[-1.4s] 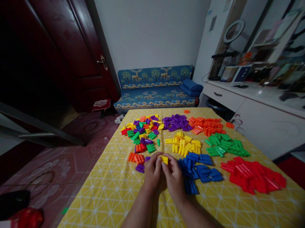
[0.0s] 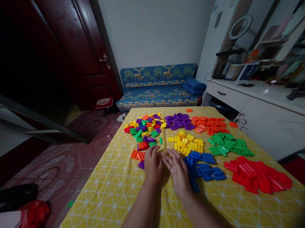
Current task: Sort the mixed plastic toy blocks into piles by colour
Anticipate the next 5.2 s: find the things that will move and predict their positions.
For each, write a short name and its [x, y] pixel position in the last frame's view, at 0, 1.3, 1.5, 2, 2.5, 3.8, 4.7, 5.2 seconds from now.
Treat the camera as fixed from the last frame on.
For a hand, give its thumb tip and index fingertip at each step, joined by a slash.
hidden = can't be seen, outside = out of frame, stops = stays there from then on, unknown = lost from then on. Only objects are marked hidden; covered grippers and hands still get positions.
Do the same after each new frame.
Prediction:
green plastic block: [153, 144] [156, 152] [154, 151] [154, 153] [160, 153] [169, 145] stops
pair of purple plastic blocks: hidden hidden hidden hidden hidden [152, 162] [158, 158] [157, 158]
left hand: [159, 155]/[161, 147] [158, 155]/[157, 150] [156, 153]/[157, 149] [150, 150]/[152, 146] [154, 149]/[155, 145] [150, 148]/[154, 145] [153, 150]/[158, 147] [147, 152]/[157, 143]
right hand: [175, 154]/[171, 149] [162, 162]/[158, 161] [162, 162]/[157, 162] [164, 162]/[160, 159] [162, 160]/[161, 151] [159, 161]/[158, 154] [166, 160]/[168, 151] [162, 163]/[160, 152]

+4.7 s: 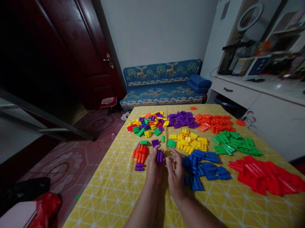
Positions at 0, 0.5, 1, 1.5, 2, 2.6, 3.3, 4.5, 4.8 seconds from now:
left hand: [156, 148]/[160, 146] [149, 150]/[160, 142] [149, 151]/[156, 142] [151, 151]/[157, 142] unknown
right hand: [168, 158]/[170, 149] [164, 161]/[162, 150] [156, 163]/[160, 147] [163, 163]/[159, 150] [163, 165]/[158, 153] [163, 165]/[160, 154] [163, 160]/[166, 151] [162, 163]/[155, 154] [165, 164]/[157, 154]

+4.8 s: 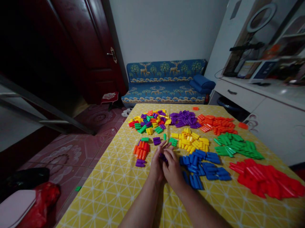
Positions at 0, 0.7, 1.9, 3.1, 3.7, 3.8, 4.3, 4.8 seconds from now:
pair of purple plastic blocks: [163, 158] [169, 158] [163, 158] [163, 160] [166, 156] [170, 155] [169, 163] [178, 155]
green plastic block: [145, 139] [145, 139] [145, 139] [152, 145] [154, 143] [159, 144] [169, 152] [180, 142]
left hand: [160, 146]/[166, 141] [165, 148]/[171, 146] [148, 147]/[147, 138] [155, 147]/[152, 143] [149, 142]/[152, 140] [153, 143]/[156, 142] [163, 146]/[166, 148] [166, 146]/[169, 148]
right hand: [166, 162]/[159, 151] [165, 156]/[164, 151] [161, 159]/[160, 155] [160, 160]/[159, 156] [164, 156]/[164, 152] [168, 155]/[167, 150] [166, 155]/[167, 153] [180, 143]/[178, 151]

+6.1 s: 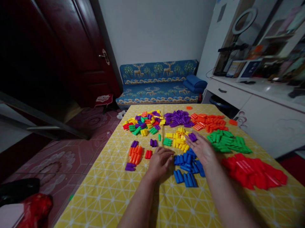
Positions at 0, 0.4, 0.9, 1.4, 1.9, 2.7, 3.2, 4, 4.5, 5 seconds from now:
green plastic block: [168, 142] [168, 142] [165, 143] [178, 137] [201, 139] stops
pair of purple plastic blocks: [193, 137] [177, 134] hidden hidden hidden hidden hidden hidden hidden hidden
purple plastic block: [154, 143] [154, 143] [154, 143] [154, 143] [154, 143] [154, 143] [154, 143] [154, 143] [152, 144] [163, 154]
left hand: [172, 157]/[176, 155] [170, 157]/[174, 155] [169, 157]/[173, 157] [168, 157]/[173, 156] [168, 157]/[172, 156] [169, 157]/[172, 156] [168, 157]/[172, 155] [161, 152]/[165, 147] [155, 151]/[158, 144] [158, 152]/[161, 153]
right hand: [194, 134]/[194, 133] [175, 131]/[177, 128] [166, 146]/[164, 139] [177, 139]/[177, 132] [190, 151]/[191, 148] [180, 148]/[178, 151] [196, 146]/[197, 137] [168, 157]/[164, 152] [162, 165]/[157, 154] [165, 155]/[168, 146]

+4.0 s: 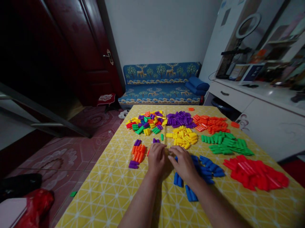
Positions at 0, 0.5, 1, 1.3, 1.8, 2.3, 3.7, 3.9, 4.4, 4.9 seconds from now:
purple plastic block: [156, 141] [154, 143] [166, 153] [167, 156] [177, 136] hidden hidden hidden hidden hidden
red plastic block: [148, 153] hidden hidden hidden hidden hidden [156, 156] [157, 156] [158, 159] [160, 160]
orange plastic block: [138, 156] [138, 156] [138, 156] [138, 156] [138, 156] [138, 156] [149, 156] [150, 155] [153, 154] [159, 154]
orange plastic block: [136, 149] [136, 149] [136, 149] [136, 149] [136, 149] [136, 149] [146, 145] [148, 145] [153, 145] [154, 145]
orange plastic block: [142, 148] [142, 148] [142, 148] [142, 148] [142, 148] hidden [151, 144] [158, 143] [166, 146] [166, 146]
purple plastic block: [138, 142] [138, 142] [138, 142] [138, 142] [138, 142] [138, 142] [146, 139] stops
left hand: [164, 151]/[168, 147] [158, 151]/[161, 143] [161, 151]/[164, 152] [162, 149]/[164, 147] [159, 146]/[163, 147] [155, 146]/[157, 144] [138, 143]/[145, 138] [137, 144]/[148, 137] [141, 143]/[153, 137] [147, 143]/[155, 137]
right hand: [171, 156]/[167, 151] [165, 164]/[161, 153] [168, 154]/[171, 145] [164, 157]/[164, 154] [175, 133]/[178, 131] [164, 150]/[166, 146] [157, 159]/[157, 149] [156, 159]/[155, 150] [156, 160]/[156, 149] [159, 156]/[162, 155]

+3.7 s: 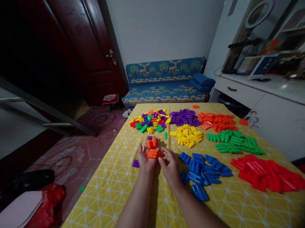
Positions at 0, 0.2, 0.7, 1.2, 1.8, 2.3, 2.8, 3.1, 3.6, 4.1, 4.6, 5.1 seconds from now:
red plastic block: [160, 154] [161, 155] [162, 157] [164, 159] [166, 161] [170, 163] stops
orange plastic block: [152, 154] [154, 153] [157, 153] [162, 152] [174, 149] [181, 140] hidden hidden hidden hidden hidden hidden
orange plastic block: [150, 144] [152, 143] [156, 143] [158, 144] [165, 147] [158, 145] [162, 141] [163, 142] [180, 139] hidden hidden hidden
orange plastic block: [155, 142] [161, 141] [170, 144] [170, 144] [170, 144] [170, 144] [170, 144] [170, 144] [170, 144] [170, 144] [170, 150] [173, 150]
left hand: [141, 142]/[149, 136] [141, 142]/[151, 135] [145, 142]/[156, 135] [151, 141]/[159, 135] [168, 149]/[163, 139] [156, 141]/[157, 138] [163, 142]/[162, 137] [160, 141]/[166, 143] [167, 144]/[172, 148] [173, 151]/[173, 141] [167, 148]/[171, 147] [177, 167]/[175, 158]
right hand: [161, 157]/[161, 148] [159, 158]/[158, 148] [160, 158]/[160, 147] [163, 155]/[166, 153] [173, 151]/[175, 148] [184, 141]/[183, 138] [212, 122]/[215, 117] [184, 134]/[182, 129] [180, 139]/[178, 135] [196, 129]/[197, 124] [173, 151]/[169, 143] [172, 153]/[170, 147]

